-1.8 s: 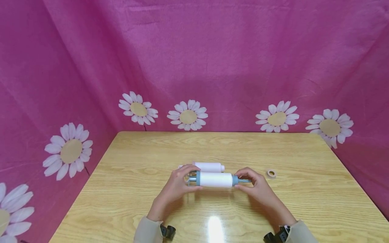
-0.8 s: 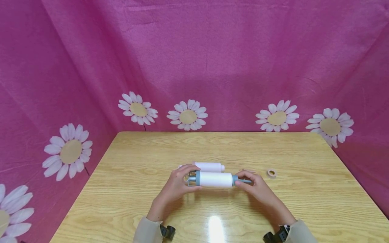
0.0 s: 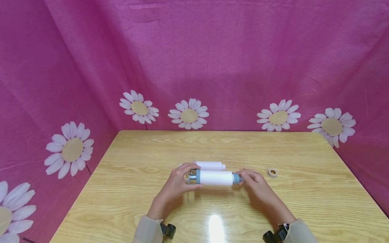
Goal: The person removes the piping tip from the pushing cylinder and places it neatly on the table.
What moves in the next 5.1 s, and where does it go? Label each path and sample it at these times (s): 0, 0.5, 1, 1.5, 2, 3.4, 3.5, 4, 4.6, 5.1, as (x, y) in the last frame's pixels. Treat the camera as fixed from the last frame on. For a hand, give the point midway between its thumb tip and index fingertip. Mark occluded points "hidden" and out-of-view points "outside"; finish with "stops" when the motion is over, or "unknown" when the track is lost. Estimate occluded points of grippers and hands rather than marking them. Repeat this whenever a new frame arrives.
white and blue piping cylinder: (211, 178) (211, 178) (209, 177) (208, 179) (206, 183) stops
blue piping tip: (242, 179) (245, 179) (244, 179) (248, 179) (248, 180) (246, 181) (246, 180) (240, 181) (233, 184) (232, 181)
blue screw ring: (236, 178) (236, 177) (237, 177) (240, 177) (240, 177) (239, 177) (238, 177) (233, 177) (226, 182) (225, 179)
left hand: (204, 175) (203, 175) (202, 174) (201, 176) (200, 179) (201, 178) (202, 176) (216, 177) (227, 180) (225, 177)
right hand: (238, 173) (235, 175) (237, 174) (241, 174) (240, 174) (240, 174) (239, 174) (233, 176) (227, 179) (234, 176)

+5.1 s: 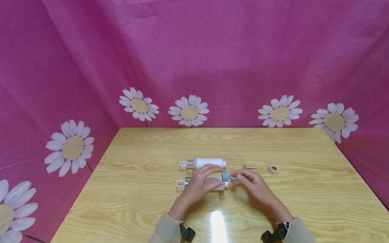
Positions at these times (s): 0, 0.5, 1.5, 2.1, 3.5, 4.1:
blue piping tip: (233, 178) (231, 178) (225, 179) (226, 178) (228, 178) (241, 181)
blue screw ring: (225, 176) (224, 176) (226, 179) (226, 177) (251, 177) (267, 178)
left hand: (225, 174) (224, 174) (225, 176) (225, 176) (230, 177) (243, 180)
right hand: (235, 173) (235, 177) (232, 174) (226, 176) (251, 173) (266, 175)

